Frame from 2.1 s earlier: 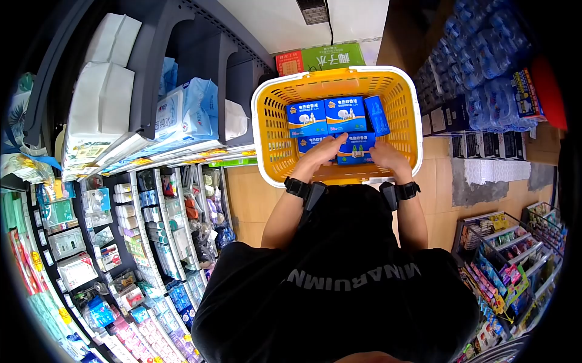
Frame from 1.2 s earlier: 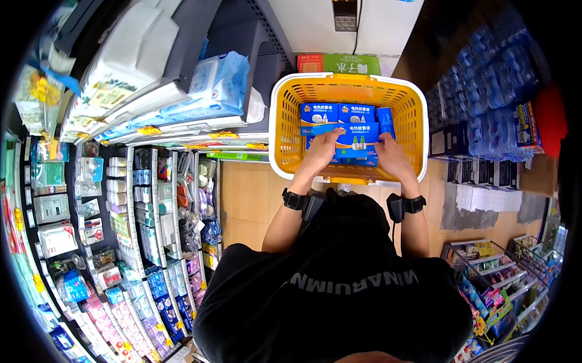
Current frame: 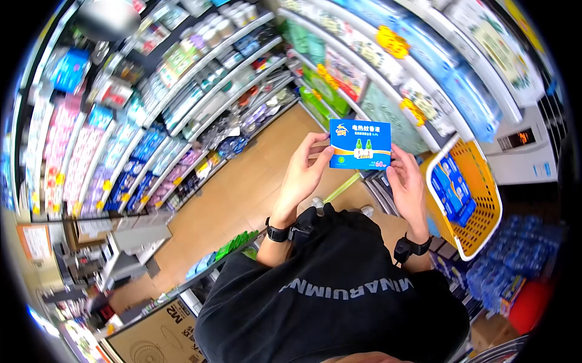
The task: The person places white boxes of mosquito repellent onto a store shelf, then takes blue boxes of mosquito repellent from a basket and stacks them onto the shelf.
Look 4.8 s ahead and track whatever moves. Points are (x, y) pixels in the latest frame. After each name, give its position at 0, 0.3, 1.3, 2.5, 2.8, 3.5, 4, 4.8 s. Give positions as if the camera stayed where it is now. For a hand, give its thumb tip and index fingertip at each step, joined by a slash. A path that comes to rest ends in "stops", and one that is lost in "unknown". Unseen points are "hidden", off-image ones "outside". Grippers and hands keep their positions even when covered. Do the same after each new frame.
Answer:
blue mosquito repellent box: (360, 144) (267, 150) (121, 148) (86, 261) (92, 286) (115, 329) (125, 335) (127, 337)
left hand: (333, 148)/(329, 138) (255, 159)/(254, 150) (137, 165)/(135, 164) (102, 268)/(104, 272) (109, 291)/(111, 296) (126, 321)/(132, 335) (136, 328)/(141, 336) (135, 334)/(132, 342)
right hand: (388, 168)/(391, 144) (320, 162)/(315, 136) (161, 131)/(148, 124) (100, 238)/(95, 242) (101, 265)/(99, 270) (117, 311)/(117, 323) (125, 316)/(127, 332) (120, 306)/(125, 314)

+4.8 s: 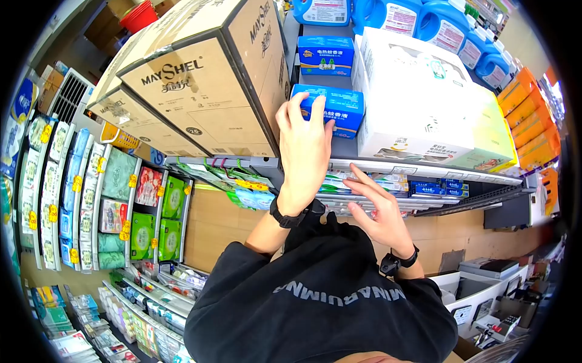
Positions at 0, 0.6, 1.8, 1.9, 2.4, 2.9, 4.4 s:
blue mosquito repellent box: (331, 111) (335, 84) (337, 64) (337, 64) (338, 66) (295, 82) hidden
left hand: (329, 124)/(322, 99) (326, 91)/(318, 71) (328, 71)/(320, 54) (329, 70)/(321, 53) (339, 79)/(322, 60) (273, 206)/(267, 190) (103, 263)/(102, 256)
right hand: (351, 207)/(347, 184) (355, 211)/(347, 193) (357, 214)/(351, 199) (357, 214)/(351, 199) (359, 222)/(354, 207) (348, 249)/(350, 215) (119, 241)/(112, 229)

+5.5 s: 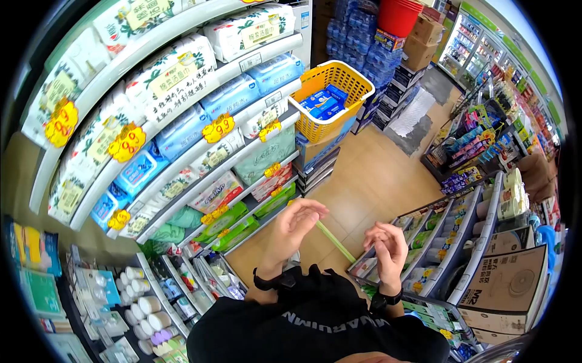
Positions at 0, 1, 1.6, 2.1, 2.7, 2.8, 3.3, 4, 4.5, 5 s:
blue mosquito repellent box: (336, 93) (336, 93) (336, 93) (336, 93) (340, 96) (340, 95) (345, 81) (375, 75) (389, 105) (386, 107)
left hand: (316, 216)/(322, 208) (366, 115)/(368, 114) (360, 81)/(357, 82) (339, 81)/(335, 78) (332, 95)/(337, 89) (333, 94)/(338, 89) (341, 85)/(341, 77) (376, 75)/(369, 68) (381, 94)/(369, 82) (369, 110)/(364, 97)
right hand: (376, 242)/(378, 222) (415, 140)/(412, 129) (413, 115)/(408, 106) (402, 86)/(398, 78) (396, 80)/(393, 75) (396, 80)/(393, 75) (395, 83)/(391, 77) (403, 91)/(401, 82) (403, 112)/(401, 104) (404, 118)/(402, 114)

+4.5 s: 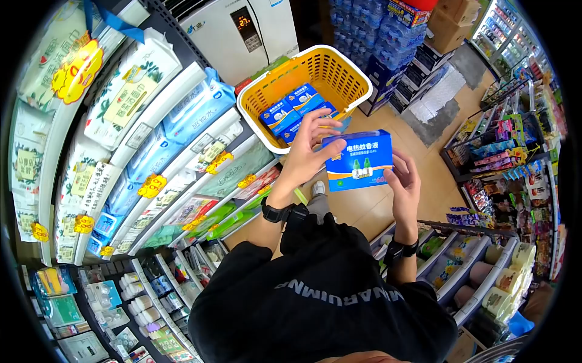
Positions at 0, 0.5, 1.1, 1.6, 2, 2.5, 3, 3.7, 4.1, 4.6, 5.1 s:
blue mosquito repellent box: (358, 162) (343, 176) (260, 262) (247, 326) (262, 362) outside outside outside outside outside outside
left hand: (343, 145)/(332, 114) (305, 187)/(303, 160) (226, 259)/(226, 239) (216, 305)/(214, 301) (233, 337)/(236, 335) outside outside outside outside outside outside
right hand: (385, 171)/(390, 150) (375, 194)/(379, 178) (284, 288)/(302, 273) (259, 344)/(281, 347) outside outside outside outside outside outside outside

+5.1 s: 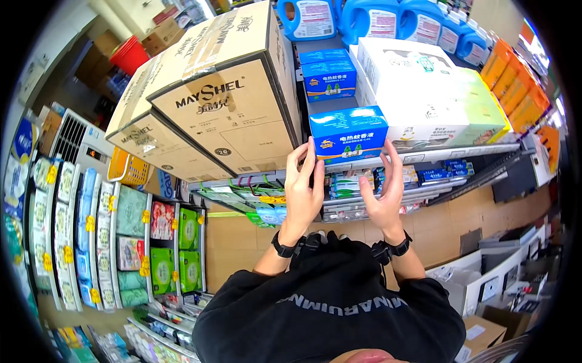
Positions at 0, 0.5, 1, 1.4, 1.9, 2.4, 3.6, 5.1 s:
blue mosquito repellent box: (348, 134) (343, 133) (347, 132) (346, 116) (342, 98) (341, 95) (306, 124) hidden
left hand: (319, 163)/(314, 142) (317, 156)/(306, 139) (339, 149)/(335, 128) (340, 127)/(336, 109) (330, 109)/(331, 90) (331, 104)/(329, 86) (218, 268)/(212, 264) (120, 274)/(117, 271)
right hand: (364, 178)/(389, 141) (355, 179)/(368, 142) (365, 190)/(362, 170) (380, 198)/(376, 181) (382, 202)/(378, 187) (384, 203)/(380, 189) (297, 250)/(279, 236) (122, 253)/(112, 245)

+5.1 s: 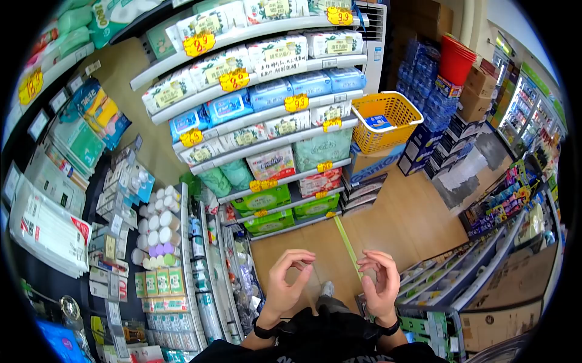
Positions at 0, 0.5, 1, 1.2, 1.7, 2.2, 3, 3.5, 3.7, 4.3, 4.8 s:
blue mosquito repellent box: hidden hidden (389, 135) (389, 135) (389, 135) (389, 135) (389, 135) (390, 135) (390, 137) (393, 132) (393, 117)
left hand: (310, 269)/(312, 259) (341, 191)/(342, 183) (349, 127)/(350, 122) (349, 116)/(351, 111) (362, 107)/(363, 106) (385, 101)/(385, 102) (385, 120)/(380, 133) (388, 120)/(382, 134) (389, 120)/(382, 133) (392, 123)/(390, 131) (388, 108)/(383, 114)
right hand: (363, 277)/(370, 254) (380, 198)/(384, 179) (378, 139)/(380, 126) (377, 132)/(379, 119) (389, 122)/(392, 113) (402, 103)/(402, 99) (395, 116)/(393, 118) (393, 128)/(389, 131) (393, 130)/(390, 134) (394, 124)/(390, 127) (403, 110)/(400, 111)

